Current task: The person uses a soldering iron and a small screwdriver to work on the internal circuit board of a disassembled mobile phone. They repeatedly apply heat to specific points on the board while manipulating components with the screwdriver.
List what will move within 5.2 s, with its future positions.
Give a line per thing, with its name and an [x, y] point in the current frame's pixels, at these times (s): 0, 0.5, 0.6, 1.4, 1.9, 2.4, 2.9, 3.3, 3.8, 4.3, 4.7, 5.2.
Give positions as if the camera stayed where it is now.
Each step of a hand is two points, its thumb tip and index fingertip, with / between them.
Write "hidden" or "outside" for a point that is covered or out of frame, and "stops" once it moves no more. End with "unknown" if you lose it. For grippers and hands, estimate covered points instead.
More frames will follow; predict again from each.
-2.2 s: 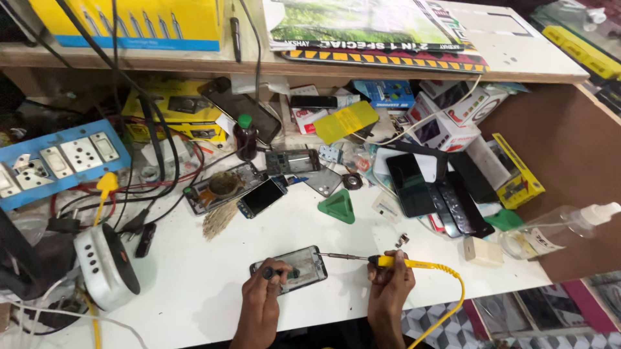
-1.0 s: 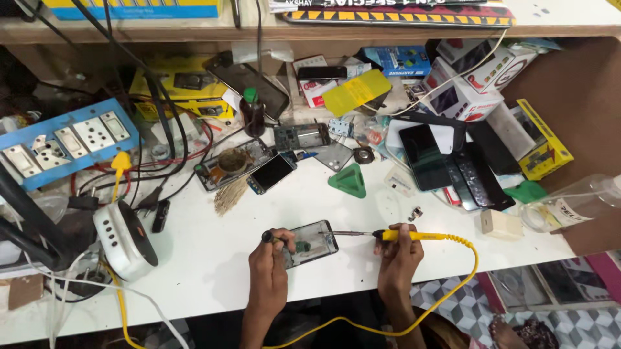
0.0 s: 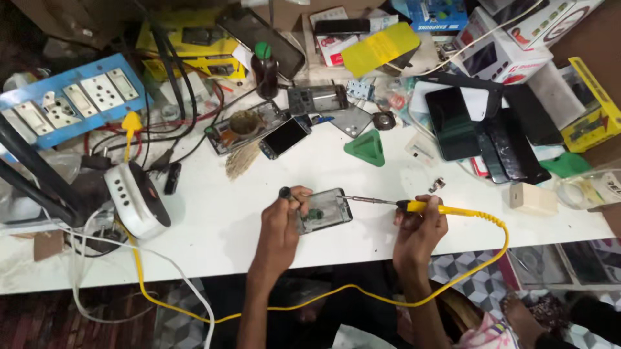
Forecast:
yellow soldering iron: [415, 207] [418, 205] [413, 194] [292, 128] [285, 134] [385, 134] [416, 210] [406, 210] [398, 210] [396, 213] [372, 205] [358, 211]
small black and green screwdriver: [291, 196] [275, 193] [288, 190] [266, 217] [268, 219] [260, 215] [294, 201] [292, 203] [294, 207] [296, 208] [295, 212] [293, 214]
small green circuit board: [315, 213] [315, 213] [315, 213] [315, 213] [315, 213] [315, 213] [319, 219] [317, 218] [319, 219] [318, 219] [309, 225] hidden
left hand: [294, 201]/[306, 198] [278, 192]/[293, 190] [289, 196]/[301, 189] [272, 215]/[286, 215] [274, 218]/[288, 217] [264, 211]/[280, 211] [299, 202]/[312, 204] [298, 204]/[309, 204] [299, 209]/[310, 210] [301, 212]/[309, 210] [299, 218]/[308, 211] [294, 219]/[307, 214]
right hand: [436, 201]/[418, 201] [444, 202]/[425, 196] [434, 193]/[418, 188] [294, 135]/[287, 122] [289, 140]/[279, 132] [396, 134]/[388, 124] [437, 195]/[418, 205] [421, 196]/[406, 206] [413, 195]/[398, 206] [409, 197]/[397, 209] [373, 187]/[371, 202] [351, 188]/[354, 207]

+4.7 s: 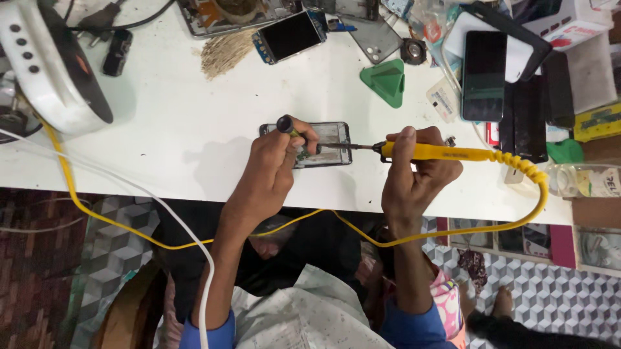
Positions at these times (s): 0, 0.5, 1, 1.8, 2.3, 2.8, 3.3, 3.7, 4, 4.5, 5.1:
yellow soldering iron: [396, 149] [384, 154] [383, 154] [428, 163] [412, 156] [407, 154] [406, 155] [412, 156] [415, 160] [417, 163] [429, 166]
small black and green screwdriver: [292, 134] [291, 138] [294, 131] [288, 128] [292, 127] [294, 133] [293, 131] [294, 132] [292, 132] [305, 138] [296, 137]
small green circuit board: [304, 153] hidden hidden [322, 147] [322, 146] [323, 146] [322, 147] [321, 146] [321, 148] [329, 146] [339, 143]
left hand: [296, 143]/[310, 137] [293, 144]/[311, 141] [291, 145]/[311, 132] [296, 128]/[309, 132] [296, 131]/[311, 132] [300, 137]/[310, 139] [297, 142]/[310, 135] [298, 139]/[314, 136] [294, 138]/[308, 142] [312, 138]/[321, 144] [306, 137]/[317, 147]
right hand: [409, 128]/[394, 143] [386, 124]/[377, 147] [387, 131]/[376, 153] [458, 159]/[429, 161] [436, 145]/[413, 153] [432, 142]/[409, 151] [430, 142]/[406, 153] [435, 144]/[411, 153] [440, 150]/[417, 156] [441, 154]/[421, 159] [458, 167]/[434, 162]

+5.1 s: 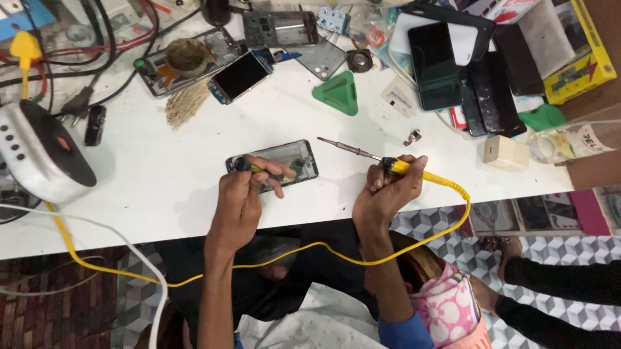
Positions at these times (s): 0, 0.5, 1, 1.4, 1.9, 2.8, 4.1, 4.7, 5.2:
yellow soldering iron: [400, 167] [403, 169] [400, 169] [399, 169] [400, 171] [397, 169] [377, 174] stops
small black and green screwdriver: [255, 169] [248, 163] [239, 161] [258, 166] [238, 169] [250, 170] [260, 171] stops
small green circuit board: [296, 166] [284, 170] [278, 169] [283, 175] [285, 177] [280, 175] [277, 174] hidden hidden
left hand: [264, 167]/[278, 173] [256, 161]/[268, 163] [249, 160]/[263, 162] [265, 166]/[278, 169] [248, 165]/[262, 165] [252, 177]/[264, 168] [262, 170]/[268, 170] stops
right hand: [427, 162]/[403, 162] [429, 166]/[405, 165] [426, 166]/[404, 164] [425, 164]/[403, 164] [424, 166]/[404, 168] [421, 166]/[401, 167] [399, 160]/[382, 171] stops

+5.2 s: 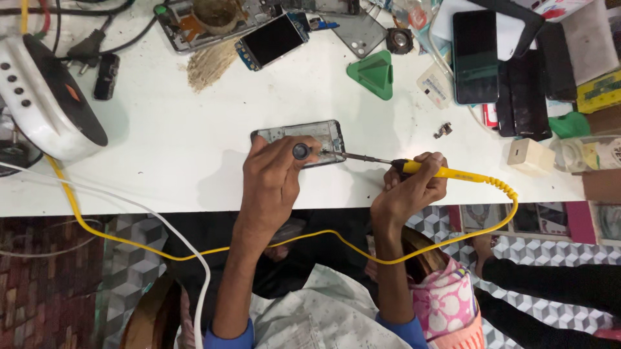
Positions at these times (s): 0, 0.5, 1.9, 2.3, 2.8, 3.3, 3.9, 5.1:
yellow soldering iron: [412, 168] [414, 167] [397, 145] [395, 141] [398, 147] [415, 149] [421, 166] [449, 119]
small black and green screwdriver: [306, 151] [305, 150] [308, 153] [304, 147] [301, 144] [306, 152] [296, 146] [285, 149]
small green circuit board: hidden hidden hidden hidden hidden [325, 160] [323, 156] [316, 146]
left hand: [305, 145]/[314, 147] [305, 145]/[312, 147] [304, 150]/[312, 146] [302, 147]/[309, 146] [301, 147]/[308, 149] [305, 151]/[322, 148] [303, 147]/[309, 148] [284, 158]/[299, 152]
right hand: [440, 156]/[419, 164] [443, 156]/[420, 165] [398, 118]/[387, 142] [405, 123]/[389, 133] [386, 136]/[384, 141] [401, 137]/[398, 146] [439, 154]/[416, 156] [464, 127]/[457, 115]

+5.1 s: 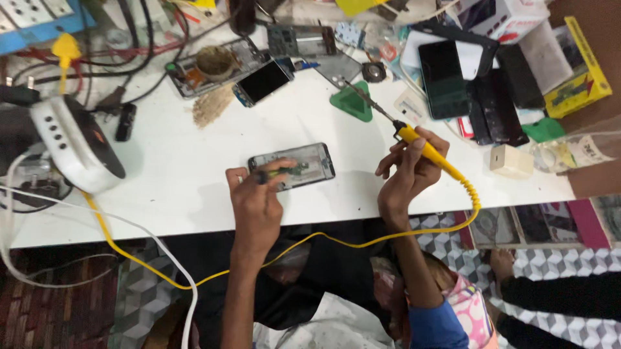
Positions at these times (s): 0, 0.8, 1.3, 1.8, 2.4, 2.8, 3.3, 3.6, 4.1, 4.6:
yellow soldering iron: [409, 136] [403, 152] [407, 156] [413, 157] [409, 172] [415, 169] [409, 172] [410, 173] [412, 174] [408, 180]
small black and green screwdriver: [272, 174] [249, 171] [258, 168] [254, 170] [270, 174] [269, 174] [255, 169] [267, 178] stops
small green circuit board: [298, 169] [291, 171] [289, 178] [287, 176] [298, 177] [294, 175] [292, 175] [297, 180] stops
left hand: [271, 181]/[283, 175] [256, 169]/[267, 171] [258, 175]/[274, 160] [257, 170]/[268, 158] [269, 177]/[286, 170] [271, 177]/[282, 170] [260, 170]/[271, 166] [273, 175]/[286, 168] [267, 174]/[278, 170] [270, 178]/[281, 176]
right hand: [422, 140]/[417, 132] [420, 156]/[414, 148] [431, 162]/[417, 153] [435, 161]/[420, 153] [423, 183]/[424, 173] [432, 179]/[424, 168] [428, 183]/[421, 173] [430, 185]/[421, 174] [431, 184]/[420, 173] [434, 186]/[419, 178]

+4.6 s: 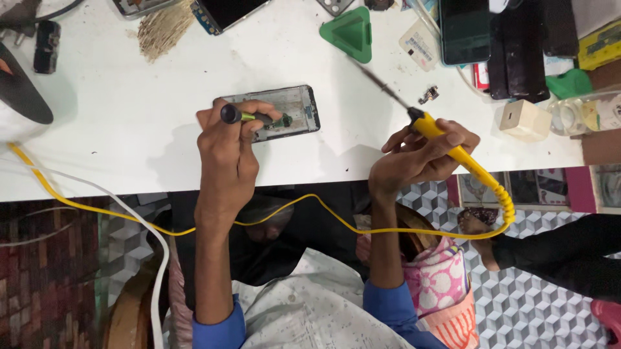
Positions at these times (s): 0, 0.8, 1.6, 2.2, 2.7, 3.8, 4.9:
yellow soldering iron: [427, 127] [416, 132] [385, 150] [382, 154] [388, 151] [365, 71] [341, 64]
small black and green screwdriver: [246, 116] [244, 114] [256, 117] [256, 120] [262, 121] [264, 107] [272, 89]
small green circuit board: [281, 121] [284, 122] [290, 123] [288, 123] [289, 118] [293, 112] [293, 112]
left hand: [252, 118]/[265, 116] [246, 137]/[260, 117] [250, 133]/[259, 118] [250, 124]/[255, 100] [257, 134]/[271, 122] [260, 135]/[281, 113] [260, 127]/[278, 109]
right hand: [461, 138]/[441, 125] [448, 141]/[428, 126] [410, 145]/[394, 146] [408, 144]/[391, 148] [404, 142]/[394, 147] [343, 81]/[355, 58] [349, 90]/[335, 56]

